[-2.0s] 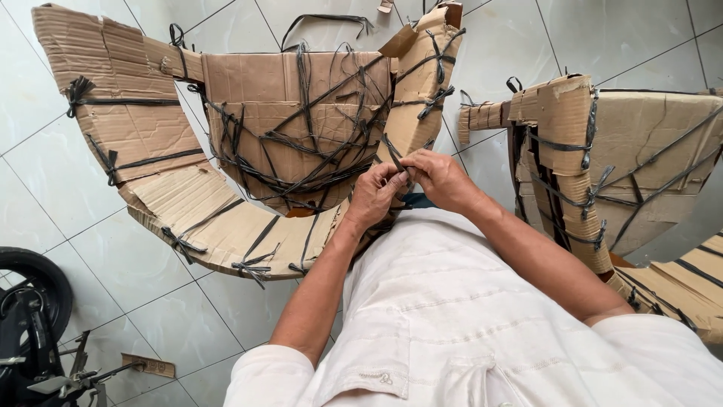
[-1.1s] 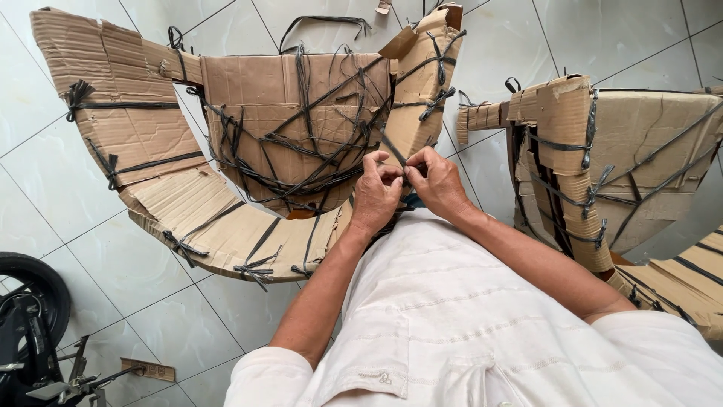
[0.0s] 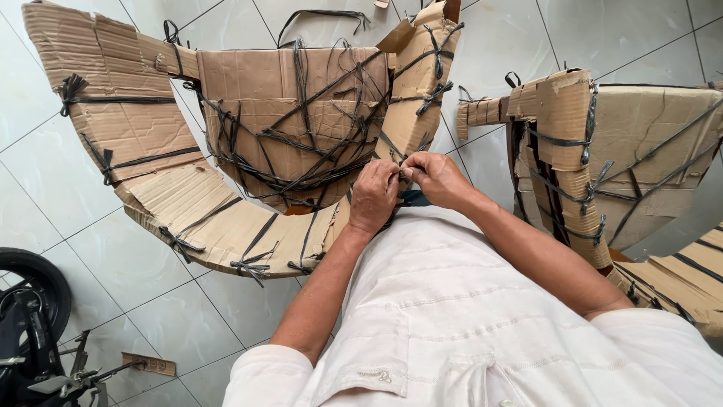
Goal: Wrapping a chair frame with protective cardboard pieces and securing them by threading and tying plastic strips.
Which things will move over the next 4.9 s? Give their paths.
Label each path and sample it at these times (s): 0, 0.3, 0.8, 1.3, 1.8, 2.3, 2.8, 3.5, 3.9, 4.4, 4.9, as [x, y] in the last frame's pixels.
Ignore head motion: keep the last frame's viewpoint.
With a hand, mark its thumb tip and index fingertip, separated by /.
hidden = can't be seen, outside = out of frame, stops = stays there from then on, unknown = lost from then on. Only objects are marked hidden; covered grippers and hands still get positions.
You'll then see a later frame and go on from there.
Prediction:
left hand: [395, 173]/[396, 169] [401, 181]/[399, 173] [400, 177]/[398, 176] [389, 183]/[388, 181] [358, 216]/[354, 212] [340, 244]/[340, 241] [313, 250]/[314, 247] [263, 307]/[265, 304] [284, 351]/[291, 346] [290, 365]/[299, 362] [187, 341]/[193, 337]
right hand: [404, 171]/[405, 176] [404, 169]/[404, 176] [404, 170]/[403, 175] [421, 161]/[427, 168] [469, 196]/[467, 195] [414, 191]/[415, 186] [416, 187]/[423, 180] [420, 251]/[428, 245] [398, 232]/[400, 229] [372, 249]/[376, 249] [302, 280]/[312, 276]

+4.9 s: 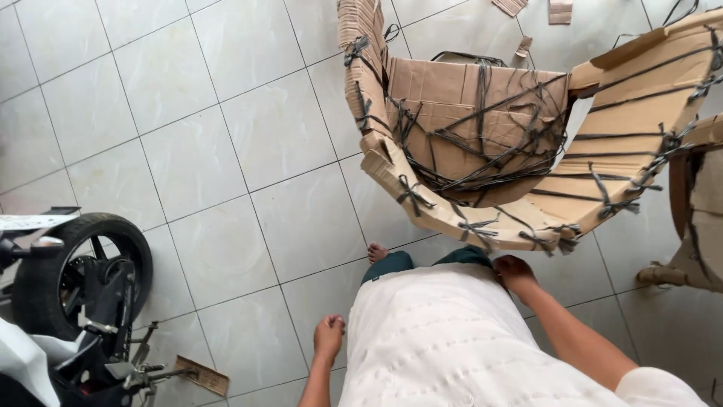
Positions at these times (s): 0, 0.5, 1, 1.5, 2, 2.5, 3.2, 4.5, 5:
black plastic strip: hidden hidden hidden [413, 120] [443, 101] [500, 38] [330, 29] [391, 45] [467, 101]
left hand: [340, 319]/[342, 319] [326, 173]/[328, 168] [380, 69]/[381, 61] [387, 70]/[388, 68] [383, 69]/[389, 69] [389, 69]/[394, 67] outside [401, 11]/[401, 30] outside
right hand: [496, 263]/[496, 265] [412, 256]/[408, 255] [428, 117]/[423, 118] [418, 110]/[423, 120] [454, 87]/[454, 91] [506, 59]/[507, 57] [342, 64]/[332, 75] [388, 72]/[382, 68] [468, 127]/[460, 125]

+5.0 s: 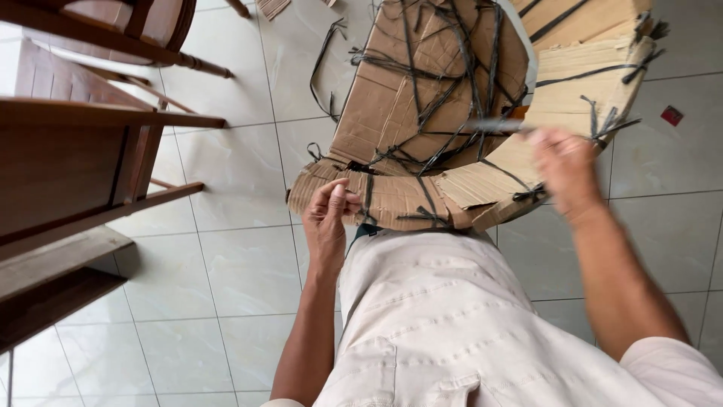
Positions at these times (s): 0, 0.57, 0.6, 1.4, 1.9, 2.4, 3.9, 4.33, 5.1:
black plastic strip: [497, 125] [403, 84] [395, 96] [388, 194] [397, 204] [374, 241] [384, 208] [389, 209] [387, 219]
left hand: [340, 189]/[346, 182] [351, 251]/[356, 245] [361, 249]/[366, 244] [389, 192]/[402, 184] [389, 212]/[391, 202] [353, 302]/[360, 287] [396, 224]/[400, 223] [397, 214]/[396, 206] [374, 219]/[390, 222]
right hand: [536, 134]/[529, 142] [423, 83]/[417, 87] [419, 107]/[413, 109] [400, 181]/[404, 183] [401, 188]/[411, 185] [405, 152]/[419, 153] [389, 219]/[389, 223] [401, 223]/[396, 221] [394, 224]/[377, 221]

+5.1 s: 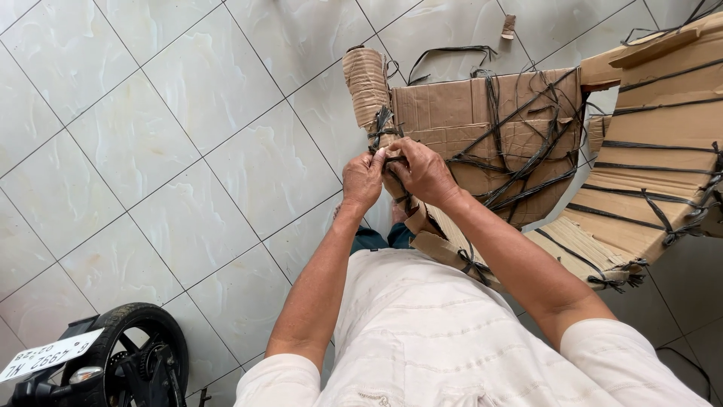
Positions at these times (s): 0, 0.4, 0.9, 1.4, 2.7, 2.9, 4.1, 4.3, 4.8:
black plastic strip: [390, 159] [383, 163] [393, 163] [394, 169] [393, 175] [399, 174] [406, 147] [389, 145] [390, 150]
left hand: [380, 149]/[381, 167] [372, 144]/[377, 163] [384, 159]/[384, 151] [398, 181]/[384, 172] [385, 154]/[405, 178] [400, 164]/[406, 180] [405, 160]/[402, 170] [401, 160]/[400, 164] [397, 153]/[397, 155]
right hand: [393, 165]/[389, 147] [386, 169]/[382, 160] [400, 160]/[405, 164] [401, 161]/[401, 170] [394, 161]/[395, 168] [396, 162]/[396, 168] [418, 121]/[417, 122] [416, 121]/[410, 117] [403, 153]/[401, 157]

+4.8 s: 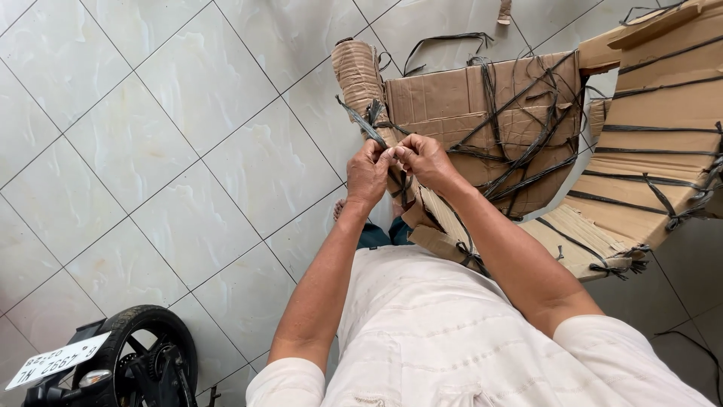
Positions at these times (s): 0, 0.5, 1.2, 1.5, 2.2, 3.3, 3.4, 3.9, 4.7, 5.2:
black plastic strip: [383, 145] [385, 142] [379, 144] [382, 145] [380, 141] [386, 158] [386, 158] [384, 166] [385, 164] [395, 161]
left hand: [390, 148]/[391, 150] [387, 160]/[378, 141] [390, 164]/[381, 144] [389, 165]/[382, 145] [387, 163]/[384, 149] [389, 162]/[381, 165] [388, 162]/[382, 166] [375, 179]/[372, 184] [370, 175]/[363, 170] [391, 117]/[390, 99]
right hand: [396, 148]/[395, 152] [393, 150]/[393, 152] [392, 154]/[386, 153] [397, 157]/[391, 157] [395, 156]/[395, 158] [391, 160]/[392, 162] [391, 160]/[392, 161] [395, 151]/[390, 146] [398, 152]/[394, 147] [438, 172]/[434, 173]

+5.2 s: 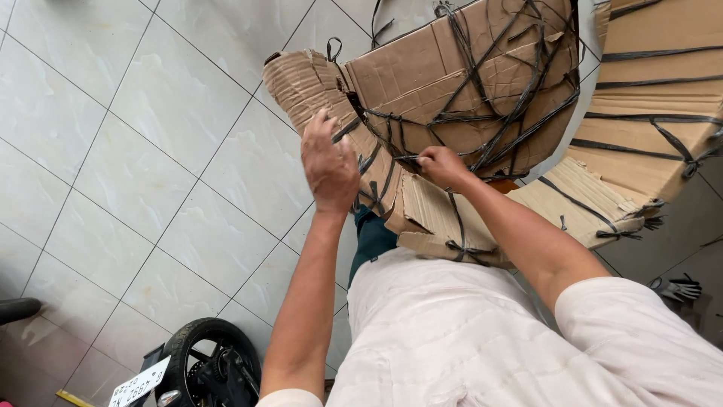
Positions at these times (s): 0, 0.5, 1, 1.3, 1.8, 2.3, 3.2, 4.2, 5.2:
black plastic strip: hidden hidden hidden hidden hidden hidden hidden [475, 139] [306, 316]
left hand: [339, 138]/[333, 119] [354, 122]/[360, 114] [355, 128]/[362, 121] [353, 129]/[360, 120] [362, 264]/[343, 250] [395, 339]/[388, 330] [451, 193]/[446, 197] [445, 190]/[442, 195] [248, 300]/[264, 295]
right hand: [419, 160]/[416, 160] [471, 136]/[469, 135] [457, 172]/[453, 178] [544, 196]/[536, 195] [574, 200]/[578, 204] [573, 200]/[575, 206] [520, 188]/[516, 187] [491, 144]/[482, 131] [407, 290]/[417, 286]

